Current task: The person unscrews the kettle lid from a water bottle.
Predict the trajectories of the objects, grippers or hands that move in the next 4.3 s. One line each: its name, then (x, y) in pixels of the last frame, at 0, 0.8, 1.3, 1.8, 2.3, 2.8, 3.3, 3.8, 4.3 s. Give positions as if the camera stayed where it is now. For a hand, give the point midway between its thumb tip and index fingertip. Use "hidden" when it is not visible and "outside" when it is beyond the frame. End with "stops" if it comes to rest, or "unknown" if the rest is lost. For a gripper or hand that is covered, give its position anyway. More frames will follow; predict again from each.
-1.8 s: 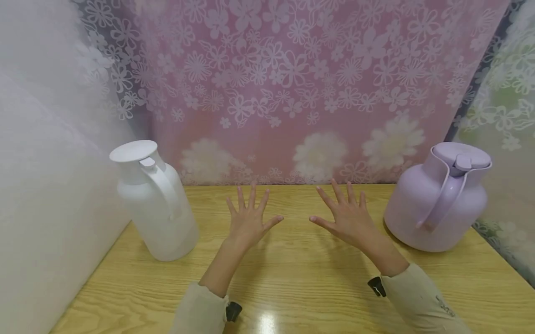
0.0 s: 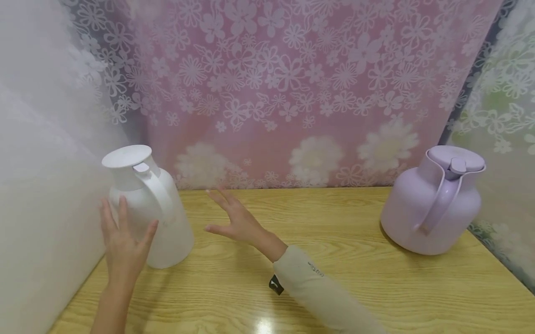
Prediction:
white thermos kettle: (153, 213) (152, 212) (153, 212) (153, 212) (151, 212) (158, 212) (166, 210) (178, 209) (188, 208)
white kettle lid: (127, 157) (128, 156) (128, 156) (127, 156) (128, 156) (133, 155) (141, 151) (156, 149) (166, 147)
left hand: (146, 209) (143, 216) (146, 218) (147, 218) (145, 217) (152, 215) (159, 213) (171, 212) (180, 213)
right hand: (213, 209) (185, 214) (181, 207) (180, 208) (180, 208) (186, 208) (196, 208) (208, 209) (219, 208)

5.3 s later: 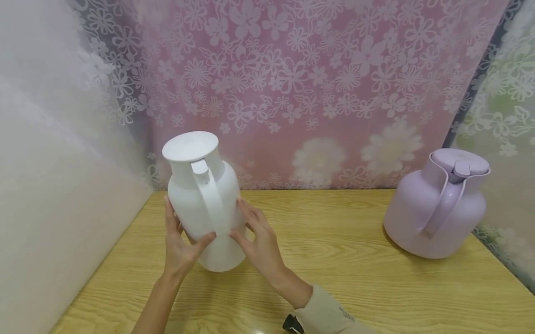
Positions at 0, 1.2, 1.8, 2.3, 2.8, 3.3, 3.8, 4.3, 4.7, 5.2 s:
white thermos kettle: (208, 210) (238, 215) (247, 219) (250, 222) stops
white kettle lid: (191, 147) (229, 155) (241, 159) (245, 161) stops
left hand: (198, 215) (225, 219) (235, 218) (238, 219) stops
right hand: (239, 217) (266, 225) (275, 228) (276, 230) (276, 230) (275, 231) (276, 232) (280, 227) (278, 218) (249, 222)

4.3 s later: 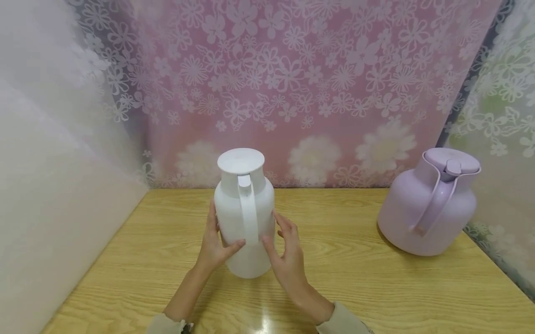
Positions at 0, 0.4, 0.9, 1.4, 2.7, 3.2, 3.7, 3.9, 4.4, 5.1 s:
left hand: (235, 219) (234, 218) (233, 219) (225, 208) (254, 173) (254, 173) (256, 172) (258, 172) (266, 169) (269, 165)
right hand: (275, 224) (273, 215) (244, 218) stops

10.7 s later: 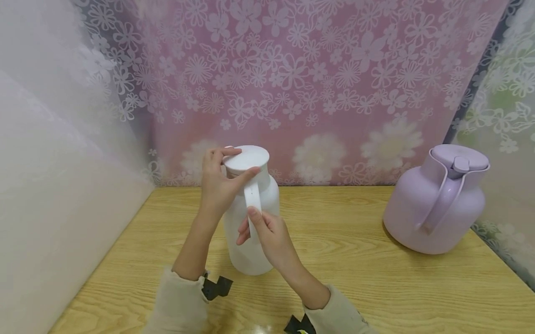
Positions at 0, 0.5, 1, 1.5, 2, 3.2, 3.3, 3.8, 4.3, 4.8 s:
left hand: (255, 161) (252, 158) (248, 153) (254, 156) (261, 158) (247, 160) (249, 160) (245, 157) (239, 158) (241, 161)

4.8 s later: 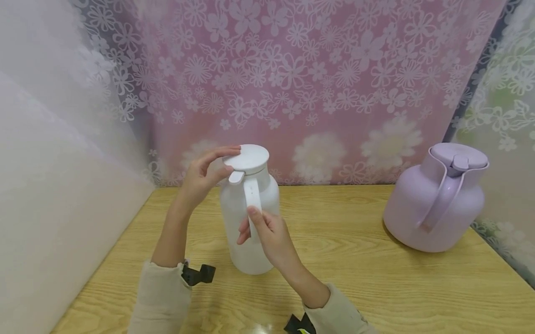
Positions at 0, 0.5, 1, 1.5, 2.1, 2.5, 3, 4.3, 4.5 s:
white kettle lid: (247, 157) (247, 156) (247, 156) (247, 156) (247, 157) (246, 156) (242, 150) (194, 160) (192, 164)
left hand: (241, 161) (247, 164) (256, 164) (265, 160) (253, 154) (250, 156) (247, 148) (199, 156) (196, 162)

